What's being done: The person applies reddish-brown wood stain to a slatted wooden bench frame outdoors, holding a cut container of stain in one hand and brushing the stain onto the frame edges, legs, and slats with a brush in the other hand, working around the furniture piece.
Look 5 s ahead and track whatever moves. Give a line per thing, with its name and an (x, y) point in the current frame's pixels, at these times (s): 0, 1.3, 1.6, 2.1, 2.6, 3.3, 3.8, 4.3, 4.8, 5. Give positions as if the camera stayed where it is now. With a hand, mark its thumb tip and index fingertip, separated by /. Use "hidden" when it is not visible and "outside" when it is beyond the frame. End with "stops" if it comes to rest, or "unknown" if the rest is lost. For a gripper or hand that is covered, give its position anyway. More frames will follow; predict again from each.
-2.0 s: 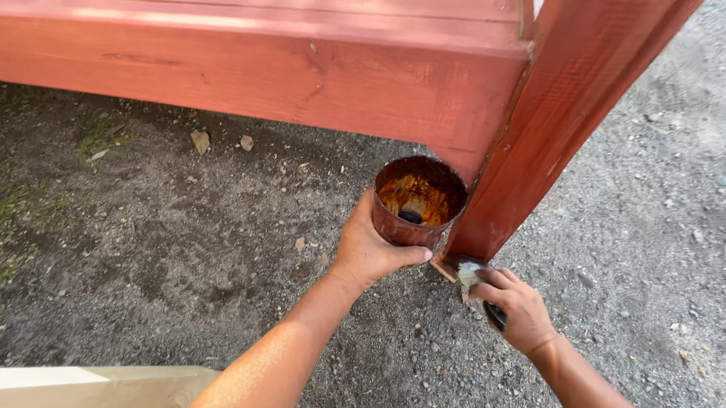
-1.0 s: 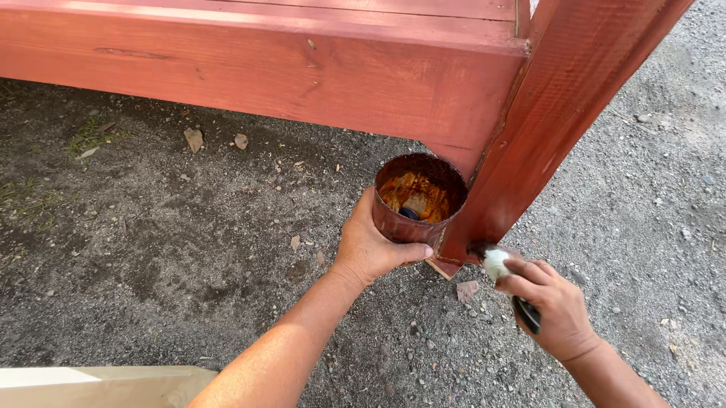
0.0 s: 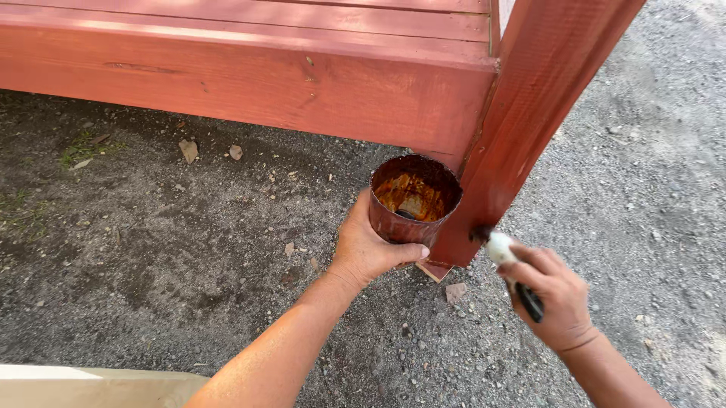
cut plastic stain container: (414, 202) (401, 201) (401, 206) (395, 204) (401, 198) (430, 114) (414, 124) (417, 67) (407, 110) (400, 124)
cloth-wrapped brush with black handle: (507, 261) (493, 284) (473, 289) (494, 293) (473, 271) (605, 146) (520, 245) outside (470, 271) (451, 288)
left hand: (425, 252)/(391, 184) (416, 250)/(382, 188) (413, 256)/(378, 197) (410, 251)/(375, 198) (415, 250)/(382, 189) (452, 190)/(407, 96) (436, 191)/(388, 108) (453, 141)/(394, 53) (434, 177)/(386, 99) (423, 187)/(378, 111)
right hand: (508, 275)/(501, 266) (491, 301)/(489, 295) (478, 305)/(466, 296) (503, 312)/(486, 299) (483, 289)/(468, 277) (582, 183)/(583, 177) (517, 266)/(515, 250) outside (459, 298)/(457, 292) (442, 305)/(432, 300)

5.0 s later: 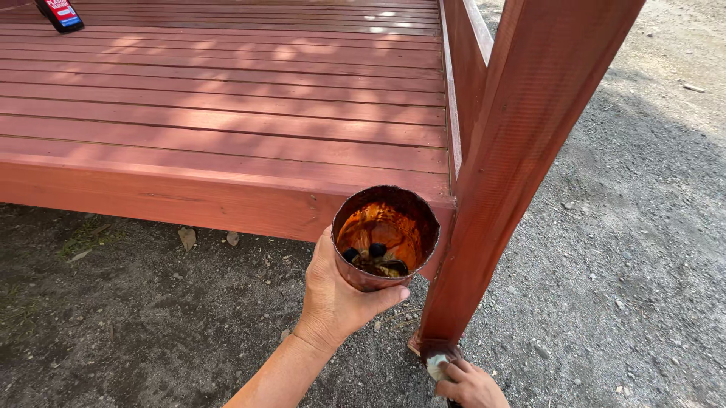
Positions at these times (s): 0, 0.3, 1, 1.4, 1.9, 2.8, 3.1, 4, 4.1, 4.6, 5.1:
cut plastic stain container: (385, 238) (396, 213) (408, 111) (407, 99) (403, 118) (425, 40) outside outside outside outside outside
cloth-wrapped brush with black handle: (441, 369) (465, 335) outside (598, 161) (497, 325) (508, 268) (578, 147) (666, 57) (707, 85) outside outside
left hand: (407, 290)/(366, 227) (420, 268)/(377, 204) (445, 178)/(378, 108) (451, 167)/(382, 107) (448, 182)/(375, 116) (468, 105)/(373, 28) outside unknown
right hand: (434, 388)/(425, 383) (473, 351)/(455, 343) outside (572, 195)/(575, 190) (492, 357)/(487, 343) (533, 305)/(505, 286) (629, 189)/(591, 166) outside/(705, 51) outside/(723, 73) outside outside

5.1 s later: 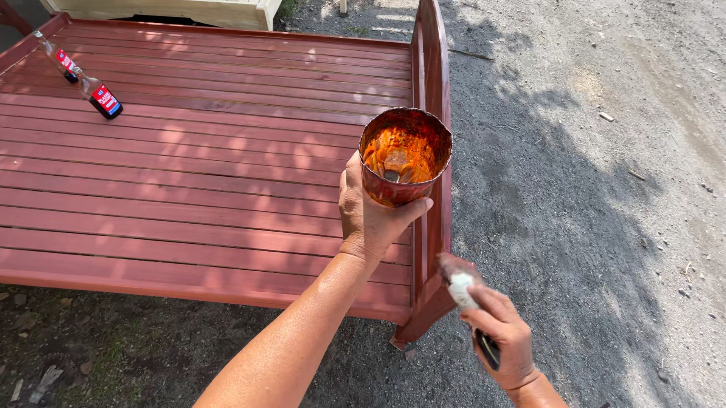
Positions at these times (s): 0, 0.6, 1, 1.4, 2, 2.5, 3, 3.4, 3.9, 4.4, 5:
cut plastic stain container: (404, 156) (404, 142) (411, 127) (439, 128) (383, 122) (407, 108) (431, 117) (416, 147) (367, 183) (361, 219) (388, 228)
cloth-wrapped brush with black handle: (466, 298) (506, 295) (479, 291) (479, 282) (464, 273) (483, 263) (446, 265) (481, 246) (366, 171) (332, 197) (388, 230)
left hand: (430, 202)/(367, 146) (426, 189)/(368, 129) (432, 173)/(381, 115) (457, 171)/(408, 115) (408, 153)/(365, 119) (427, 139)/(392, 107) (436, 152)/(412, 105) (411, 180)/(402, 131) (360, 211)/(366, 146) (347, 253)/(368, 187) (357, 261)/(400, 217)
right hand: (473, 319)/(468, 304) (496, 317)/(498, 303) (482, 324)/(473, 307) (488, 307)/(482, 291) (470, 285)/(462, 273) (499, 273)/(490, 262) (445, 266)/(445, 263) (471, 248)/(477, 243) (362, 189)/(363, 171) (326, 212)/(328, 192) (371, 242)/(377, 231)

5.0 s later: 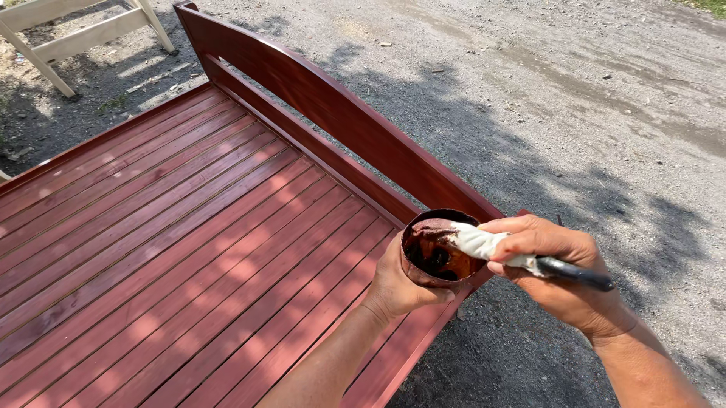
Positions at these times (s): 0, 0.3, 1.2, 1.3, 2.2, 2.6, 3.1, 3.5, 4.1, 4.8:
cut plastic stain container: (441, 248) (470, 265) (443, 285) (438, 284) (447, 264) (427, 269) (434, 268) (432, 272) (452, 254) (440, 249)
cloth-wrapped brush with black handle: (499, 248) (560, 241) (481, 311) (477, 308) (527, 286) (482, 309) (506, 307) (477, 308) (540, 285) (520, 277)
left hand: (454, 299)/(434, 230) (472, 315)/(452, 241) (454, 313)/(428, 266) (423, 277)/(431, 269) (458, 292)/(433, 246) (439, 297)/(412, 257) (447, 294)/(421, 254) (444, 299)/(419, 260) (469, 286)/(437, 238) (458, 280)/(422, 233)
right hand: (491, 271)/(494, 257) (581, 260)/(595, 251) (479, 322)/(477, 309) (475, 323)/(473, 309) (515, 305)/(510, 298) (474, 325)/(470, 319) (500, 321)/(504, 315) (482, 328)/(475, 317) (535, 305)/(536, 293) (522, 298)/(512, 288)

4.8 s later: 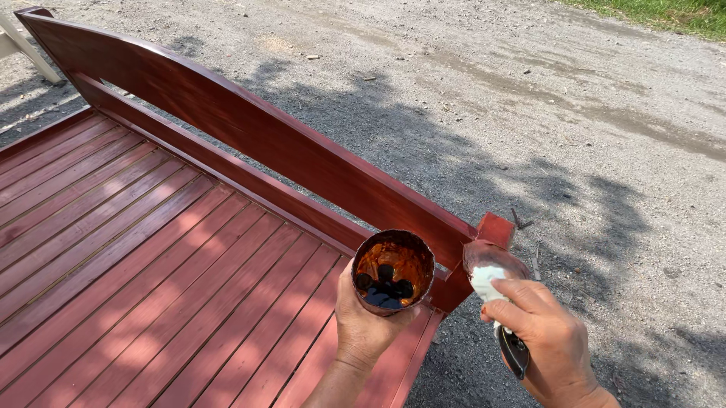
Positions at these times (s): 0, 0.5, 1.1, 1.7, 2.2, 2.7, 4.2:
cut plastic stain container: (392, 273) (353, 266) (331, 252) (396, 300) (418, 325) (405, 334) (367, 309)
cloth-wrapped brush with black handle: (496, 295) (464, 287) (465, 289) (522, 270) (417, 354) (423, 350) (475, 364)
left hand: (421, 310)/(369, 257) (386, 301)/(334, 252) (364, 287)/(308, 244) (420, 334)/(373, 273) (437, 367)/(395, 289) (420, 389)/(398, 309) (388, 336)/(358, 308)
right hand: (503, 323)/(489, 312) (465, 310)/(449, 305) (469, 314)/(452, 309) (518, 287)/(525, 275) (426, 362)/(413, 351) (430, 373)/(409, 351) (469, 368)/(481, 363)

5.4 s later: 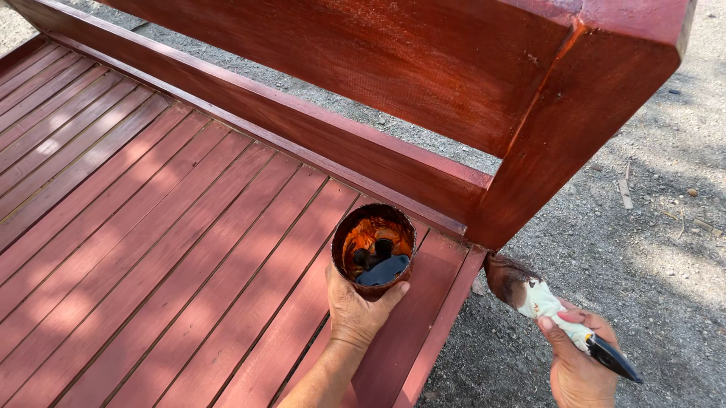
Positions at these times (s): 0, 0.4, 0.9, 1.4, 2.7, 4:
cut plastic stain container: (373, 249) (371, 252) (391, 252) (391, 248) (389, 242) (387, 220)
cloth-wrapped brush with black handle: (547, 307) (541, 310) (541, 334) (486, 284) (480, 282) (500, 224)
left hand: (411, 284)/(359, 247) (411, 286)/(359, 252) (410, 301)/(357, 241) (415, 306)/(353, 248) (401, 316)/(342, 285) (419, 262)/(357, 214)
right hand: (547, 321)/(565, 314) (538, 322)/(556, 316) (536, 356)/(565, 345) (479, 311)/(505, 298) (484, 309)/(505, 294) (501, 243)/(532, 229)

